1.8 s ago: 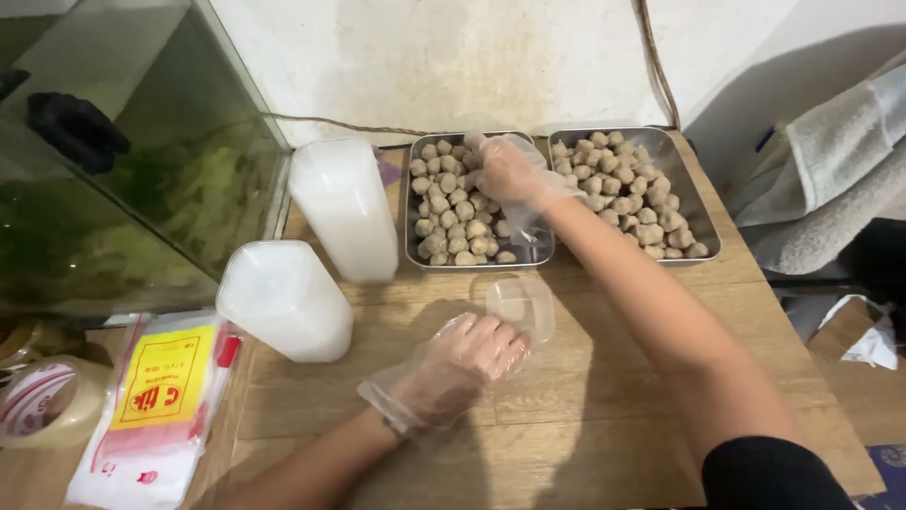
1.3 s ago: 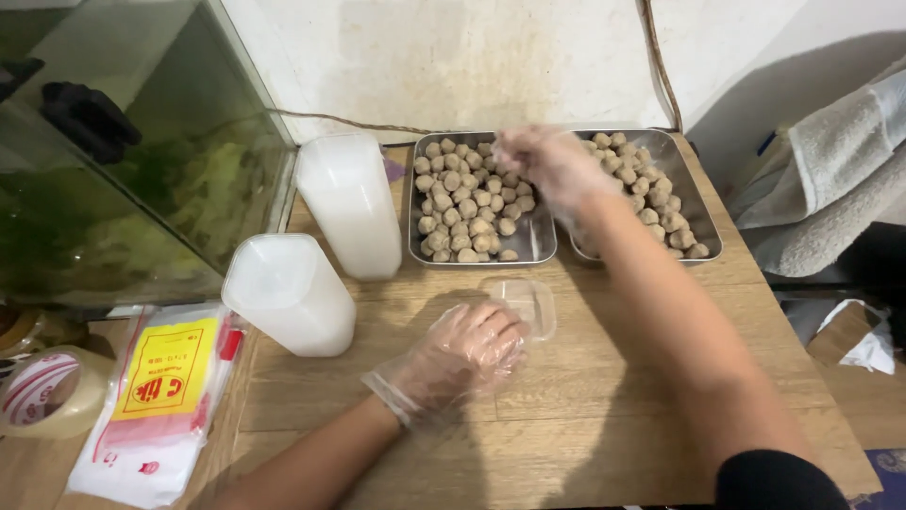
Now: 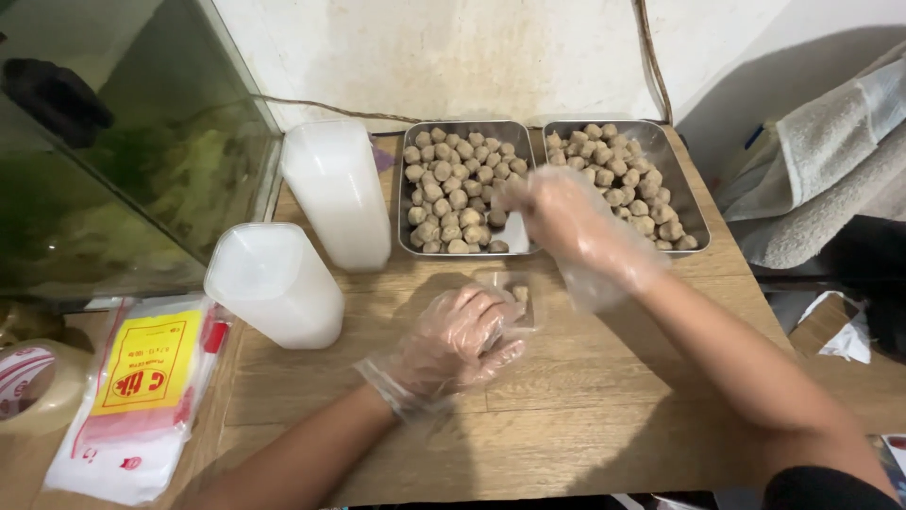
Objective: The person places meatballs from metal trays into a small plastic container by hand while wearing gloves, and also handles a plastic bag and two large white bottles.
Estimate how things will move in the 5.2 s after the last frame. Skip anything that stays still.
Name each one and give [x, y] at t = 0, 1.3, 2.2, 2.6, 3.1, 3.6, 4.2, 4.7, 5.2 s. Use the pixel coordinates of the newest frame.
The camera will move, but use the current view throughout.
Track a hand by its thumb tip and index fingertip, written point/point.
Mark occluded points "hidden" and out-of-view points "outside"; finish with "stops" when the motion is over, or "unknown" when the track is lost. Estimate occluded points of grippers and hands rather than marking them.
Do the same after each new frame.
meatball: [503, 200] hidden [501, 291] stops
meatball: hidden hidden hidden [500, 211] [512, 264] [523, 314] stops
meatball: hidden hidden hidden hidden hidden [496, 187] hidden hidden [502, 315]
left hand: [520, 343]/[511, 313] [496, 312]/[493, 304] [480, 300]/[479, 297] [494, 321]/[489, 308] [495, 320]/[486, 310] [498, 313]/[492, 302] [495, 321]/[489, 316] [500, 320]/[496, 313] [297, 343]/[292, 206]
right hand: [512, 211]/[507, 203] [509, 303]/[501, 296] [491, 193]/[496, 199] [491, 221]/[483, 207] [514, 336]/[516, 339] [510, 226]/[511, 220] [505, 292]/[493, 273] [527, 279]/[545, 279] [651, 160]/[647, 163]

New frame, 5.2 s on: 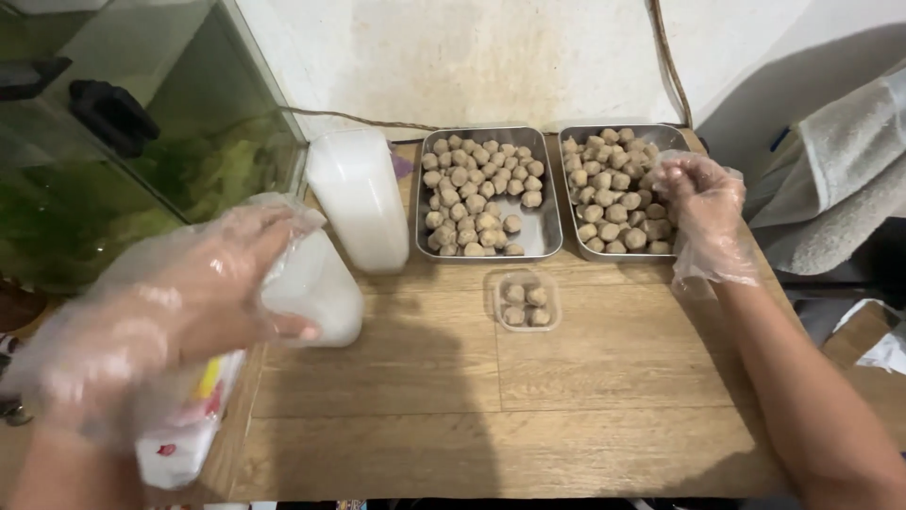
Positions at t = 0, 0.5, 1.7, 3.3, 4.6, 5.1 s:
clear plastic lid: hidden [288, 262] [528, 281] [537, 298] hidden hidden
clear plastic lid: hidden hidden [522, 280] [401, 319] stops
left hand: [319, 336]/[317, 209] [286, 319]/[310, 203] [562, 343]/[539, 238] [524, 312]/[526, 281] [280, 264]/[272, 255] [312, 201]/[309, 201]
right hand: [668, 163]/[663, 167] [646, 181]/[644, 172] [520, 344]/[509, 232] [561, 240]/[552, 218] [573, 247]/[565, 235] [584, 264]/[575, 249]

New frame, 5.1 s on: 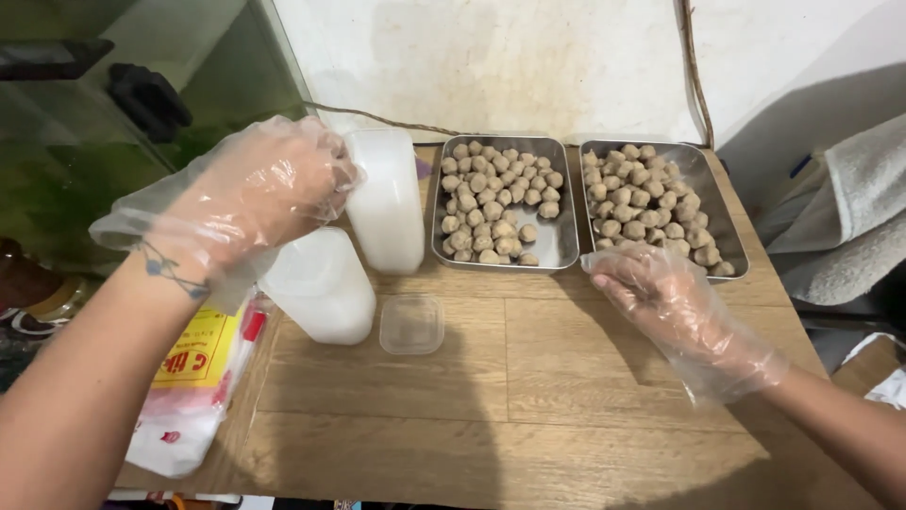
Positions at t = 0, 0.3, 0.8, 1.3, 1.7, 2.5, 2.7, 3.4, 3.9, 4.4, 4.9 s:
small clear plastic container: hidden hidden [553, 300] [544, 316] [540, 311] [544, 314] [545, 312] [535, 309] [543, 313] stops
meatball: hidden hidden hidden [569, 190] [563, 234] [553, 310] stops
meatball: hidden hidden hidden hidden hidden hidden [526, 203] [530, 257] [533, 309] stops
meatball: hidden hidden hidden hidden hidden hidden hidden hidden hidden [545, 196] [545, 270]
left hand: [329, 196]/[326, 196] [329, 165]/[323, 171] [523, 332]/[527, 323] [541, 346]/[528, 346] [534, 344]/[525, 346] [527, 345]/[509, 340] [530, 344]/[513, 341] [532, 344]/[518, 347] [536, 348]/[513, 340] stops
right hand: [598, 277]/[589, 262] [588, 237]/[576, 223] [514, 230]/[510, 224] [569, 193]/[560, 179] [565, 318]/[563, 297] [545, 216]/[552, 217] [522, 218]/[534, 218] [548, 310]/[549, 308] [552, 202]/[558, 205] [543, 215]/[539, 204] [567, 315]/[560, 306]

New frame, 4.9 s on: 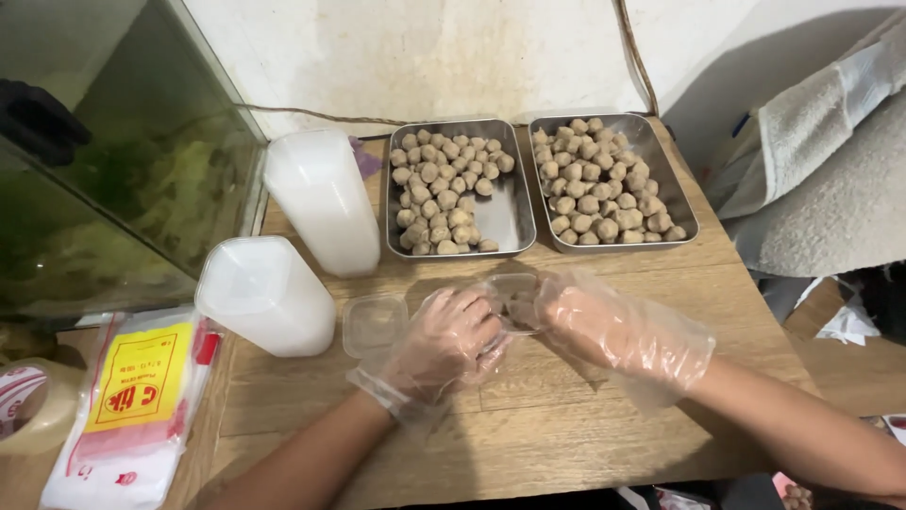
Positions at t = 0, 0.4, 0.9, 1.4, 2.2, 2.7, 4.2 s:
clear plastic lid: [375, 326] [375, 326] [375, 326] [375, 326] [376, 323] [426, 276] [669, 386]
meatball: [510, 259] [516, 319] [519, 317] [520, 317] [522, 317] [522, 317] hidden
meatball: hidden hidden [482, 186] [490, 238] [501, 320] [501, 320] hidden
left hand: [508, 339]/[491, 332] [512, 347]/[492, 329] [507, 346]/[492, 332] [503, 342]/[487, 339] [379, 384]/[409, 267] [451, 331]/[452, 233] [573, 350]/[572, 342]
right hand: [538, 301]/[530, 292] [502, 202]/[495, 202] [469, 211]/[468, 199] [502, 297]/[499, 292] [621, 180]/[618, 175] [588, 202]/[590, 180] [427, 144]/[444, 150]

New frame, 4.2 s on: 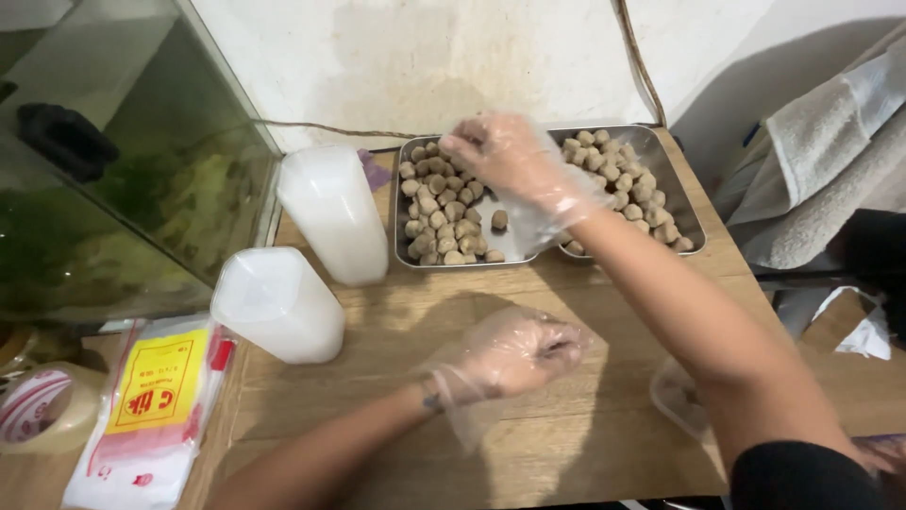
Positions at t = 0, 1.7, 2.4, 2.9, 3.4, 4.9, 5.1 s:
small clear plastic container: hidden [363, 147] [508, 316] [508, 315] [516, 313] stops
meatball: hidden hidden [503, 303] [504, 304] [516, 320] stops
left hand: [582, 356]/[582, 347] [342, 158]/[316, 200] [517, 343]/[514, 344] [519, 356]/[511, 342] [488, 315]/[477, 316] [492, 318]/[479, 316] [494, 319]/[481, 316]
right hand: [439, 154]/[456, 160] [493, 226]/[492, 227] [516, 324]/[503, 304] [499, 282]/[497, 272] [459, 250]/[461, 238] [500, 320]/[486, 295] [500, 327]/[489, 306]

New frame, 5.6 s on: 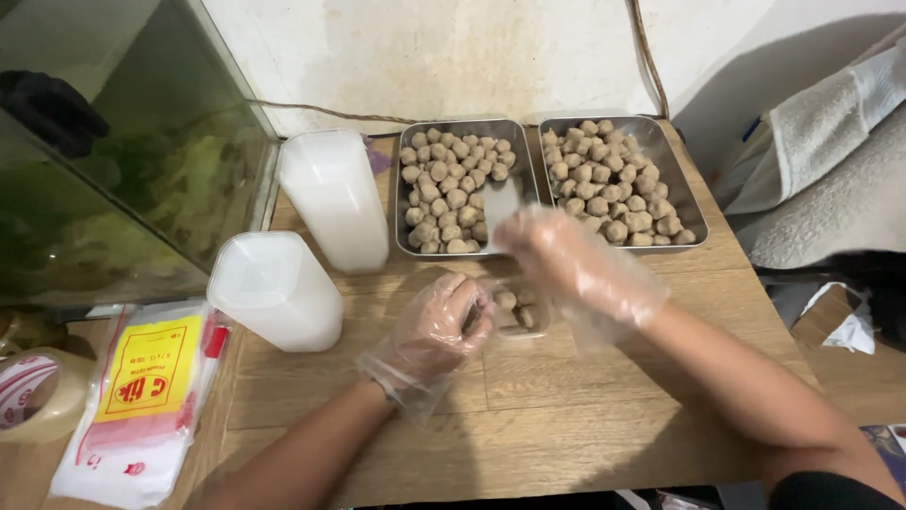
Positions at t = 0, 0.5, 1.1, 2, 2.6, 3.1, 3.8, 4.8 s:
clear plastic lid: hidden hidden hidden hidden [276, 266] [318, 256] [530, 294] [696, 396]
meatball: hidden [482, 221] [492, 249] [515, 320] [515, 320] [515, 320] hidden hidden
left hand: [494, 313]/[480, 309] [486, 298]/[476, 309] [495, 312]/[484, 307] [394, 295]/[384, 235] [268, 317]/[261, 254] [335, 332]/[337, 162] [503, 306]/[472, 248] [588, 344]/[581, 341]
right hand: [500, 248]/[492, 242] [480, 243]/[479, 236] [523, 269]/[520, 247] [638, 187]/[634, 179] [635, 189]/[637, 182] [640, 179]/[644, 181] [542, 347]/[519, 280] [436, 151]/[443, 160]

